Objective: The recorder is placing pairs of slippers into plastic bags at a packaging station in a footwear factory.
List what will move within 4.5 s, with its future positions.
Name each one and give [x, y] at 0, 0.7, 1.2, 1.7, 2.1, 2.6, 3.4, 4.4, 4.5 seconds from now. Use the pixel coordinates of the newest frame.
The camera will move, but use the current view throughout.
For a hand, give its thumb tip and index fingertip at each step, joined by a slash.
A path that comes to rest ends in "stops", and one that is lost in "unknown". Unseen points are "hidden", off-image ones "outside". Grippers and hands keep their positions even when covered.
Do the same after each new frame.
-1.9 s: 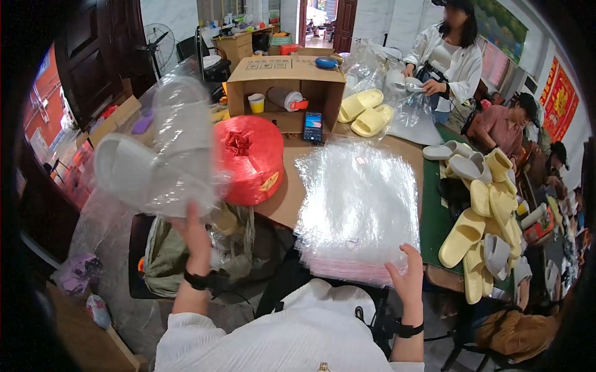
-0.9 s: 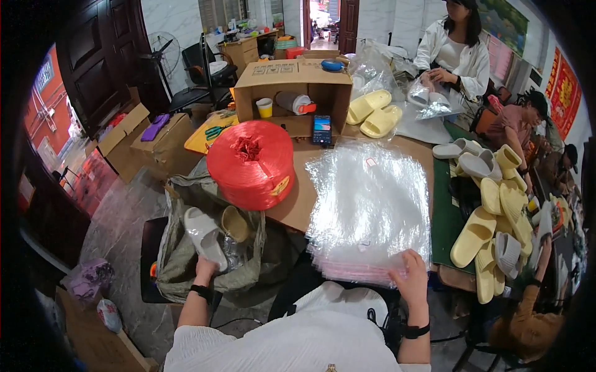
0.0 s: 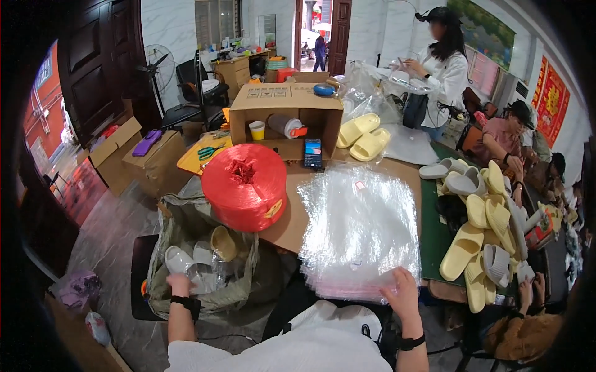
pair of yellow slippers: [462, 251] [462, 251] [462, 251] [454, 220] [420, 196] [339, 230] [373, 225] [414, 242] [425, 249]
left hand: [200, 282]/[185, 278] [353, 267]/[356, 246] [351, 266]/[352, 245] [356, 268]/[358, 246] [356, 268]/[358, 246] [342, 250]/[352, 237] [353, 267]/[354, 246] [353, 279]/[355, 246] [353, 278]/[355, 245]
right hand: [384, 291]/[396, 272] [399, 282]/[406, 269] [463, 251]/[471, 251] [466, 221]/[467, 221] [441, 194]/[442, 188] [349, 232]/[352, 229] [380, 228]/[385, 227] [419, 244]/[422, 247] [429, 251]/[432, 256]

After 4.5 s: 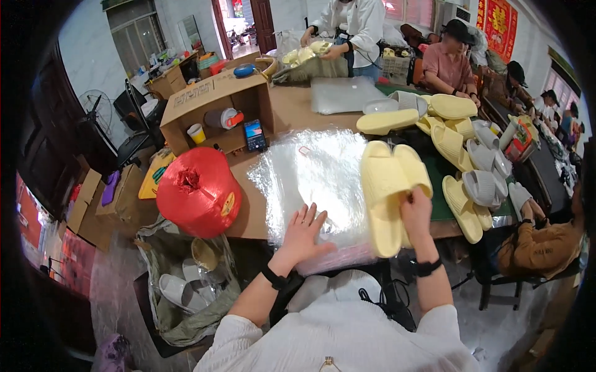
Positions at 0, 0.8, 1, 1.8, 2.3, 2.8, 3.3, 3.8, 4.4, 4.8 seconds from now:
pair of yellow slippers: [395, 193] [425, 234] [430, 234] [431, 234] [432, 234] [383, 251] [374, 246] [340, 193] [325, 191] [325, 191]
clear plastic bag: [317, 197] [328, 195] [332, 196] [330, 196] [331, 198] [322, 195] [326, 191] [334, 193] [326, 197] [326, 197]
left hand: [333, 245]/[323, 211] [335, 242]/[335, 221] [333, 226]/[335, 215] [337, 250]/[334, 220] [328, 230]/[332, 223] [327, 219]/[332, 216] [344, 229]/[354, 214] [350, 255]/[368, 245] [290, 236]/[288, 223] [306, 231]/[294, 245]
right hand: [402, 194]/[407, 198] [432, 236]/[434, 225] [436, 236]/[438, 223] [437, 236]/[440, 224] [438, 236]/[441, 223] [398, 257]/[401, 241] [381, 242]/[388, 241] [339, 204]/[341, 194] [359, 270]/[353, 256] [393, 208]/[391, 213]

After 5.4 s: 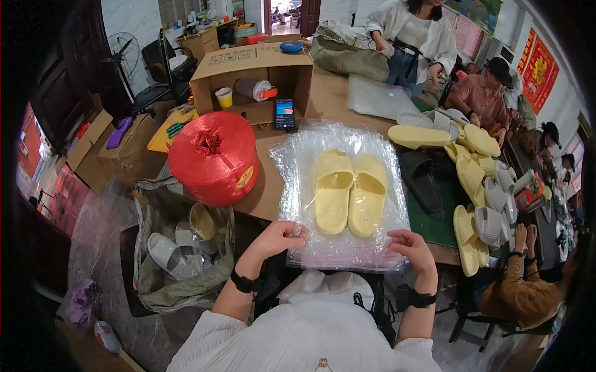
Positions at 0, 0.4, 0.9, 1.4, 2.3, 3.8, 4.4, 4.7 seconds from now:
pair of yellow slippers: [350, 193] [356, 195] [357, 203] [356, 202] [373, 188] [185, 224] [194, 219] [191, 230]
clear plastic bag: [346, 195] [354, 191] [355, 195] [356, 198] [374, 186] [187, 223] [196, 221] [193, 231]
left hand: [303, 240]/[304, 236] [299, 225]/[305, 224] [314, 234]/[311, 235] [326, 231]/[310, 207] [338, 242]/[337, 218] [197, 237]/[193, 237] [221, 254]/[213, 241] [240, 234]/[240, 235]
right hand: [392, 245]/[390, 237] [409, 231]/[410, 229] [387, 233]/[397, 233] [378, 237]/[396, 221] [385, 241]/[403, 224] [378, 246]/[383, 230] stops

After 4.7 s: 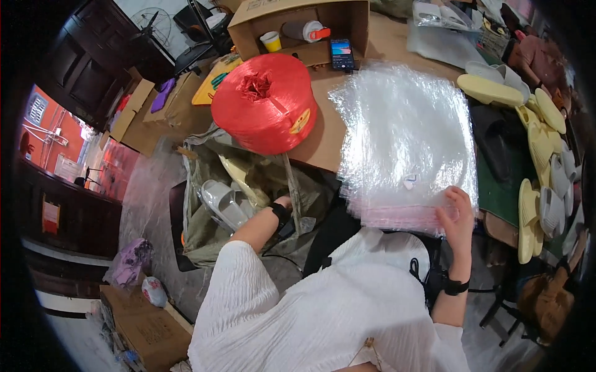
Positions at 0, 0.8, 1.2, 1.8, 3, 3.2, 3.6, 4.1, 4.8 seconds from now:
pair of grey slippers: hidden [565, 166] [565, 166] [565, 166] [565, 166] [565, 166] [565, 166] [565, 167] [467, 133]
left hand: [295, 182]/[295, 183] [269, 184]/[281, 179] [354, 180]/[361, 178] [330, 198]/[335, 195] [409, 185]/[416, 158] [405, 188]/[410, 161] stops

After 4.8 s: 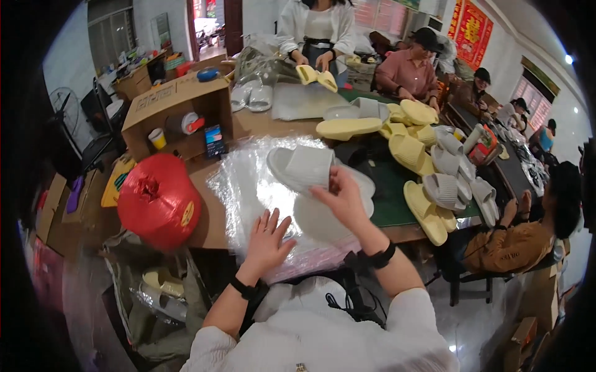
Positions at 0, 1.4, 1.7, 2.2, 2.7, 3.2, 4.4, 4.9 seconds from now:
pair of grey slippers: [319, 179] [318, 196] [311, 212] [325, 205] [353, 219] [393, 229] [341, 264] [339, 258]
left hand: [294, 242]/[288, 219] [297, 241]/[289, 220] [293, 242]/[286, 222] [296, 242]/[289, 219] [297, 251]/[290, 220] [298, 253]/[299, 235] [286, 221]/[292, 219] [292, 227]/[301, 216]
right hand: [317, 186]/[325, 172] [320, 192]/[329, 189] [311, 212]/[322, 210] [324, 202]/[334, 204] [362, 223]/[368, 228] [402, 235]/[401, 230] [358, 269]/[355, 257] [349, 257]/[357, 253]

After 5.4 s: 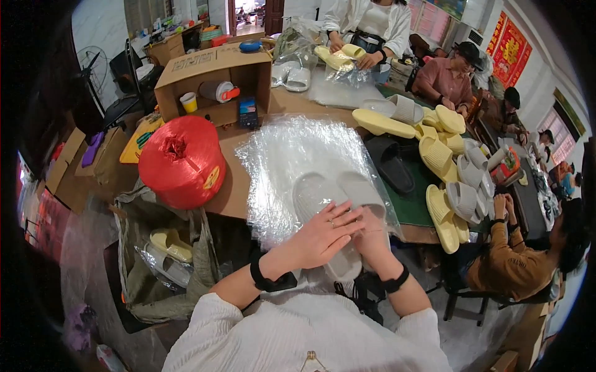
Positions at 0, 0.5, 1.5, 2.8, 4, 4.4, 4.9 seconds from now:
pair of grey slippers: [337, 214] [316, 173] [316, 183] [324, 191] [118, 238] [194, 227] hidden
clear plastic bag: [319, 184] [316, 179] [316, 190] [320, 185] [116, 237] [193, 227] hidden
left hand: [347, 237]/[364, 223] [316, 239]/[333, 229] [278, 231]/[278, 233] [305, 218]/[290, 200] [146, 247]/[136, 247] [203, 233]/[204, 232] [209, 237]/[206, 235]
right hand: [347, 223]/[351, 218] [317, 178]/[328, 166] [368, 225]/[368, 223] [354, 221]/[371, 203] [367, 215]/[373, 204] [353, 227]/[360, 210] [349, 228]/[357, 213]

